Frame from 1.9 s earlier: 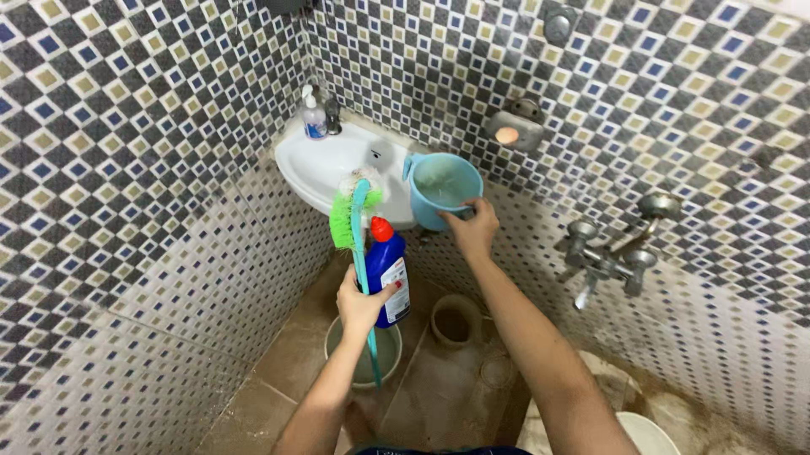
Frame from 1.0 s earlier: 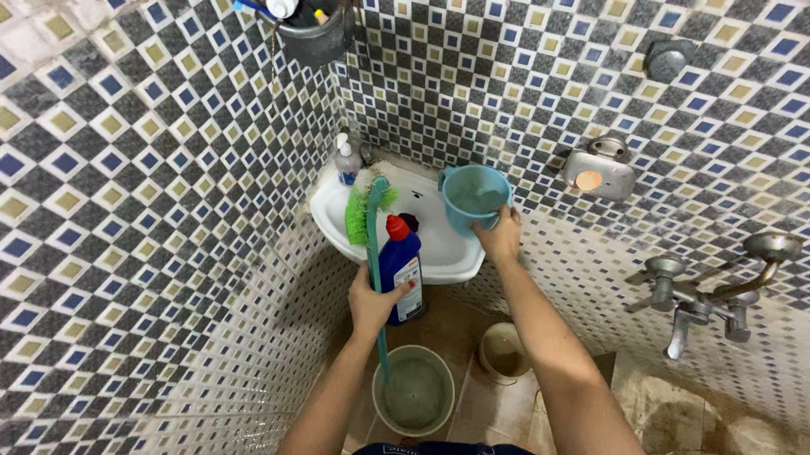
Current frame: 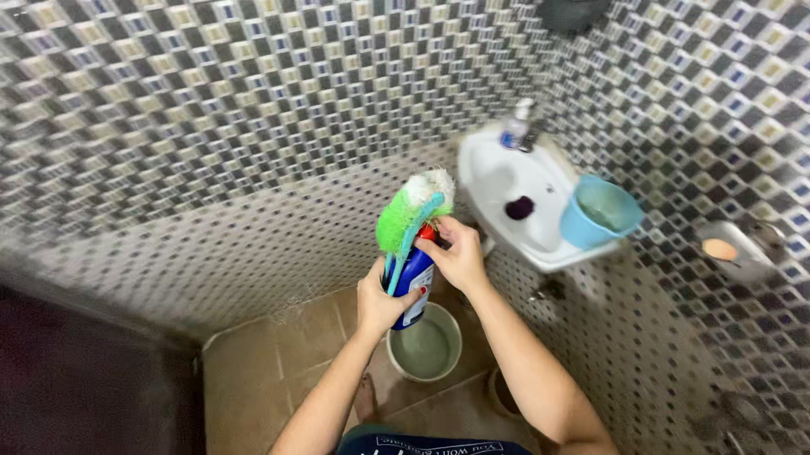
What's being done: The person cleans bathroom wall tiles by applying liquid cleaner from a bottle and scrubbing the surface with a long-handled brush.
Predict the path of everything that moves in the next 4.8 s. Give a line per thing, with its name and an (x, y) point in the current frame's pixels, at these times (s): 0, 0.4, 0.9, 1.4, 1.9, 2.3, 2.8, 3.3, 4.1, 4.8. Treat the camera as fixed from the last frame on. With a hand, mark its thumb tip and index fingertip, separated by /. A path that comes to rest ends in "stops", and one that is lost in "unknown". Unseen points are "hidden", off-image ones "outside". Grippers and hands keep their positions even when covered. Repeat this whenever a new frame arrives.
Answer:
teal long-handled brush with green bristles: (402, 248) (319, 275) (207, 282) (166, 260) (195, 220) (190, 218) (134, 215) (118, 219) (107, 184) (98, 263)
blue cleaner bottle: (411, 283) (344, 309) (234, 319) (199, 290) (229, 246) (226, 240) (165, 242) (150, 242) (196, 166) outside
red bottle cap: (427, 234) (342, 260) (223, 259) (179, 234) (200, 189) (195, 184) (127, 181) (205, 183) hidden hidden
left hand: (421, 290)/(400, 263) (348, 319)/(335, 277) (241, 324)/(225, 291) (205, 296)/(185, 264) (237, 249)/(215, 224) (236, 243)/(212, 223) (174, 245)/(153, 219) (156, 252)/(136, 224) (154, 189)/(147, 194) (132, 253)/(135, 258)
right hand: (418, 242)/(423, 219) (345, 270)/(337, 241) (222, 273)/(220, 227) (184, 234)/(191, 194) (211, 193)/(216, 142) (206, 192)/(210, 146) (130, 193)/(149, 143) (209, 169)/(204, 166) (228, 189)/(242, 168) (39, 91)/(32, 43)

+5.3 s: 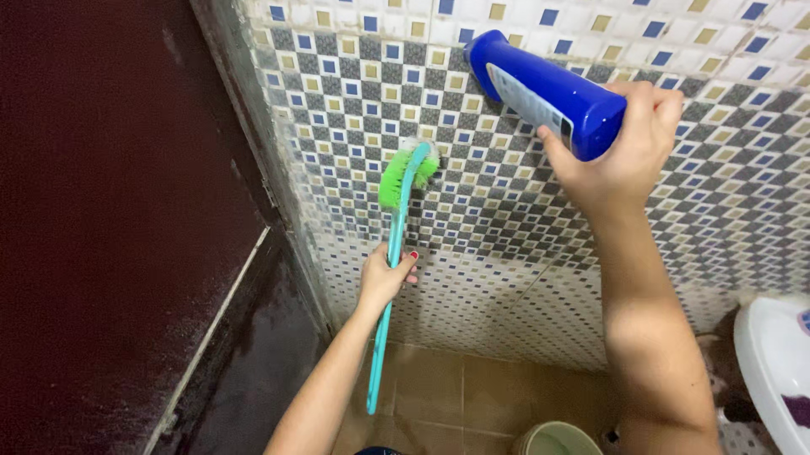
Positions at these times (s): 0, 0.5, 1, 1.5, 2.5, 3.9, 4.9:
teal long-handled brush with green bristles: (395, 246) (409, 247) (454, 254) (508, 239) (491, 248) (626, 310) (680, 299)
blue cleaner bottle: (544, 96) (596, 103) (749, 132) (594, 246) (506, 293) (630, 355) (704, 338)
red bottle cap: hidden hidden hidden (584, 308) (574, 262) (709, 307) (778, 301)
left hand: (414, 255)/(405, 258) (428, 257)/(418, 260) (475, 266)/(463, 268) (544, 272)/(523, 253) (519, 303)/(491, 254) (650, 367)/(621, 309) (689, 328)/(673, 303)
right hand: (549, 132)/(604, 101) (603, 145)/(661, 117) (730, 176)/(807, 156) (615, 279)/(585, 282) (560, 272)/(564, 257) (691, 312)/(694, 279) (710, 324)/(724, 309)

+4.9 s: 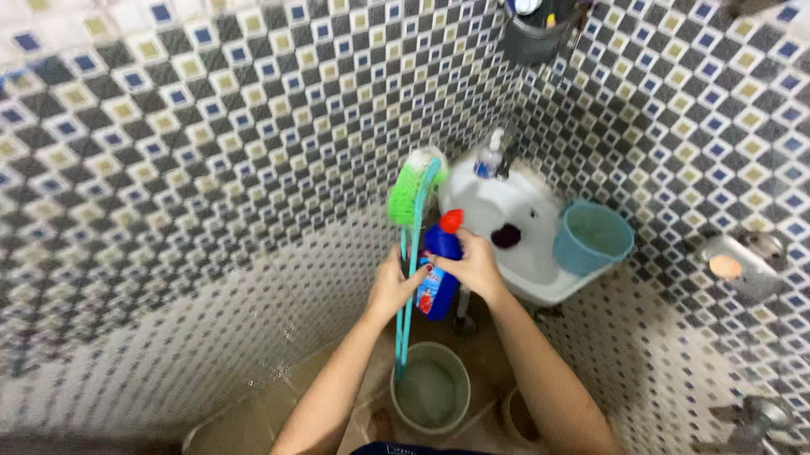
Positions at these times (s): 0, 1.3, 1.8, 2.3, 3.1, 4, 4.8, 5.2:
teal long-handled brush with green bristles: (411, 246) (431, 210) (426, 221) (358, 261) (153, 358) (289, 233) (256, 176) (296, 144)
blue cleaner bottle: (439, 270) (511, 214) (528, 212) stops
red bottle cap: (452, 221) (539, 181) (556, 173) (556, 173) hidden hidden hidden hidden
left hand: (428, 268)/(410, 251) (446, 221)/(433, 212) (442, 224)/(429, 223) (367, 260)/(355, 262) (191, 372)/(192, 347) (300, 243)/(288, 225) (94, 219)/(41, 200) (66, 270)/(28, 256)
right hand: (433, 260)/(439, 239) (510, 201)/(533, 187) (461, 223)/(463, 218) (377, 306)/(375, 297) (210, 400)/(204, 375) (328, 275)/(326, 226) (269, 209)/(278, 165) (287, 192)/(299, 147)

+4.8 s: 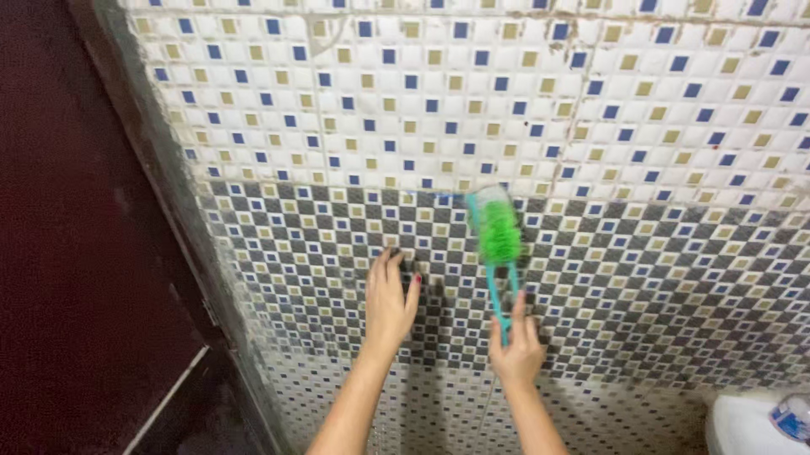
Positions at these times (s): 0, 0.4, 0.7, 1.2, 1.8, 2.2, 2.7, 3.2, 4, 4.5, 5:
teal long-handled brush with green bristles: (504, 291) (544, 282) (446, 335) (450, 328) (435, 335) (555, 319) (443, 278) (470, 270) (599, 265) (608, 277) (600, 279)
left hand: (415, 277)/(399, 255) (376, 295)/(365, 277) (370, 295)/(359, 277) (377, 300)/(364, 285) (373, 311)/(357, 298) (363, 314)/(350, 301) (366, 295)/(354, 280) (400, 282)/(390, 267) (433, 254)/(415, 235) (411, 267)/(391, 249) (389, 281)/(370, 265)
right hand: (500, 318)/(525, 291) (517, 312)/(547, 285) (452, 351)/(461, 320) (451, 345)/(455, 316) (436, 354)/(428, 328) (542, 338)/(573, 320) (441, 294)/(452, 264) (474, 284)/(498, 253) (561, 272)/(602, 251) (571, 284)/(606, 264) (568, 287)/(601, 275)

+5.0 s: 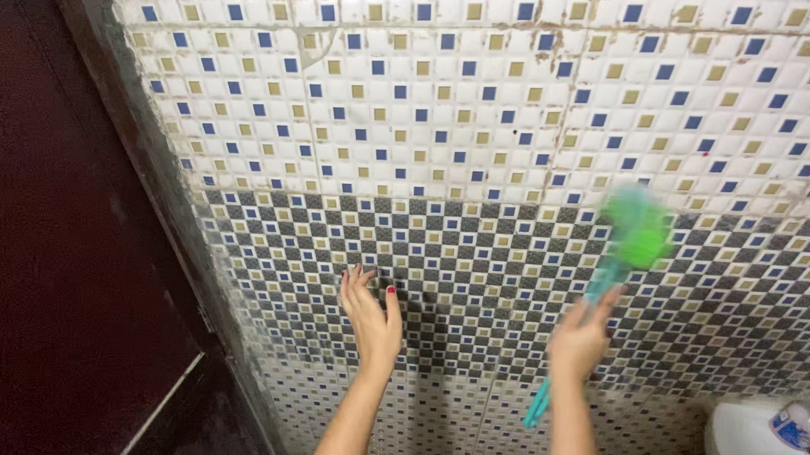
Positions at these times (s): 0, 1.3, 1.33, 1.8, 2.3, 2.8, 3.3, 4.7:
teal long-handled brush with green bristles: (600, 293) (556, 309) (529, 306) (574, 292) (579, 289) (550, 233) (514, 232) (531, 272)
left hand: (388, 291)/(370, 274) (402, 292)/(385, 273) (402, 291)/(385, 273) (415, 294)/(397, 277) (424, 302)/(405, 284) (370, 309)/(352, 293) (354, 296)/(336, 274) (402, 294)/(378, 272)
right hand: (568, 301)/(601, 290) (535, 315)/(570, 297) (514, 315)/(547, 293) (547, 302)/(570, 290) (551, 304)/(583, 278) (518, 256)/(552, 225) (497, 253)/(527, 218) (500, 264)/(485, 223)

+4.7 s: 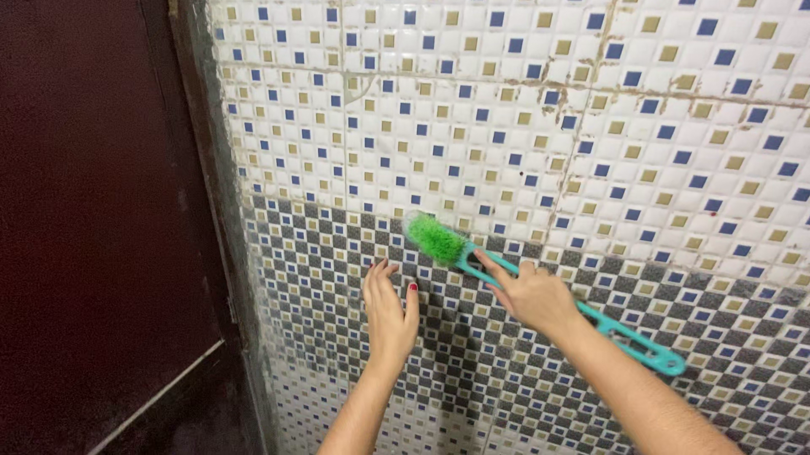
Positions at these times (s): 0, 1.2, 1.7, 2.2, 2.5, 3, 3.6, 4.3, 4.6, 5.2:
teal long-handled brush with green bristles: (525, 284) (570, 223) (532, 237) (555, 257) (517, 298) (529, 311) (530, 265) (367, 264) (343, 196) (398, 213)
left hand: (410, 289)/(392, 267) (435, 272)/(426, 230) (419, 267)/(405, 225) (442, 268)/(431, 227) (458, 272)/(446, 232) (456, 287)/(443, 250) (401, 289)/(385, 256) (264, 267)/(247, 240) (251, 272)/(235, 245) (285, 272)/(272, 246)
right hand: (500, 276)/(489, 237) (544, 235)/(575, 202) (497, 248)/(526, 219) (525, 267)/(558, 239) (510, 298)/(521, 263) (517, 313)/(532, 277) (517, 277)/(538, 256) (349, 269)/(343, 237) (325, 205)/(323, 170) (380, 227)/(393, 196)

